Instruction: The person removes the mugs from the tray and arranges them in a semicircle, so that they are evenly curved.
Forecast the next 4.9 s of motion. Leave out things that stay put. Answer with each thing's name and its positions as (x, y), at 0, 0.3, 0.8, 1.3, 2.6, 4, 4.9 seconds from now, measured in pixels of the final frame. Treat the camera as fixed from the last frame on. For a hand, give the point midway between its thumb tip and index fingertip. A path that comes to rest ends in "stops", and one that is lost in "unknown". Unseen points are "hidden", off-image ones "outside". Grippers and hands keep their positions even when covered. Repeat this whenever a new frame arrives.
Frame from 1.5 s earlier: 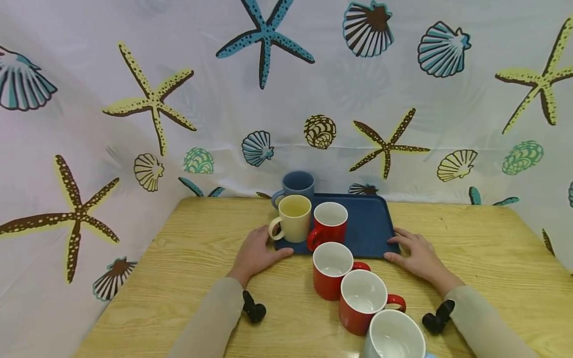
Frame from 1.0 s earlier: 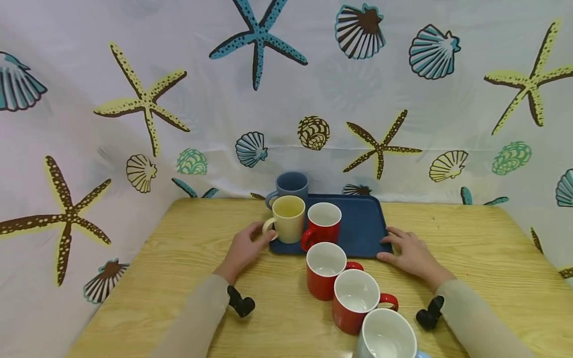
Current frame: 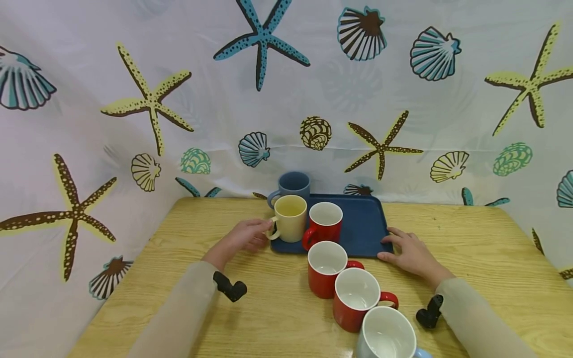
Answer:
pale yellow mug: (290, 218) (290, 218) (293, 218) (293, 219) (288, 226) (282, 254) (288, 261)
left hand: (259, 219) (258, 222) (264, 217) (267, 214) (258, 228) (247, 253) (254, 259)

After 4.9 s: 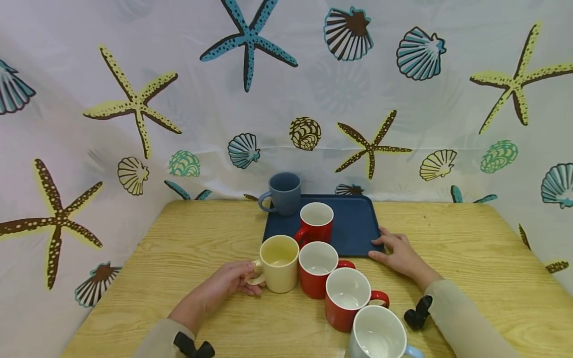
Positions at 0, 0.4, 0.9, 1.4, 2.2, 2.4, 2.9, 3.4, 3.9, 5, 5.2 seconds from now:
left hand: (245, 261) (243, 258) (244, 255) (244, 242) (266, 224) (270, 222) (278, 222) (284, 223) (289, 228) (280, 218) (277, 218)

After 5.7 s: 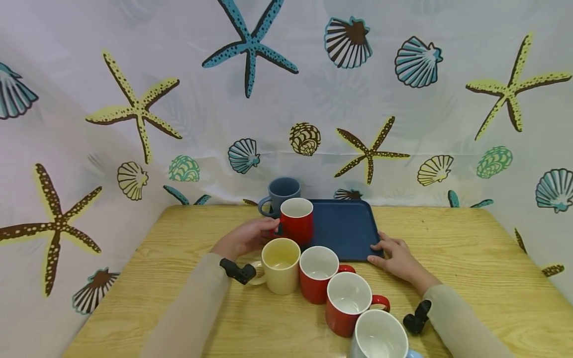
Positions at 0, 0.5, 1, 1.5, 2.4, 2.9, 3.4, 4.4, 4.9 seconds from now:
red mug with white interior: (296, 221) (286, 216) (274, 219) (260, 221) (235, 240) (228, 247) (222, 261) (232, 294) (244, 297)
left hand: (265, 221) (256, 219) (245, 221) (233, 226) (210, 246) (202, 255) (194, 269) (193, 299) (204, 300)

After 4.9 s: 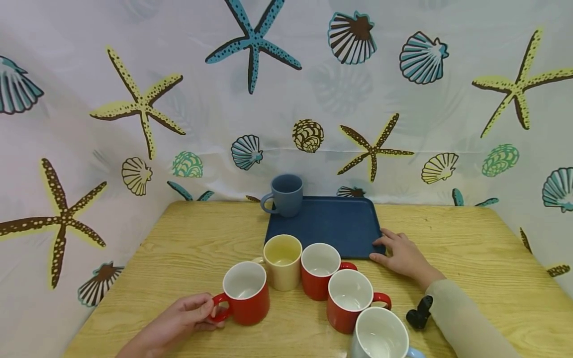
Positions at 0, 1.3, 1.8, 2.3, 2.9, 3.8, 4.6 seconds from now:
left hand: (206, 295) (214, 280) (215, 250) (233, 227) (240, 217) (251, 200) (257, 196)

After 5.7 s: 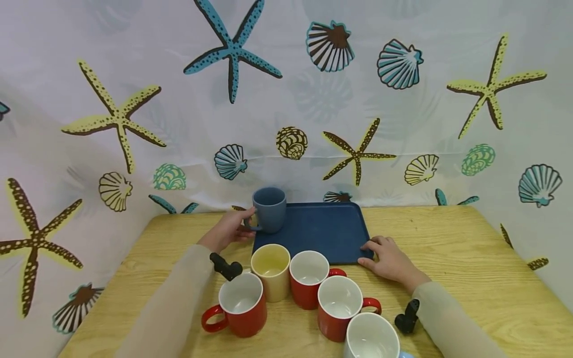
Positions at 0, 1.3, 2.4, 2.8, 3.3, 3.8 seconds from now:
dark blue mug: (269, 210) (259, 215) (240, 225) (228, 230) (210, 245) hidden
left hand: (242, 212) (229, 219) (209, 234) (198, 241) (179, 257) unknown

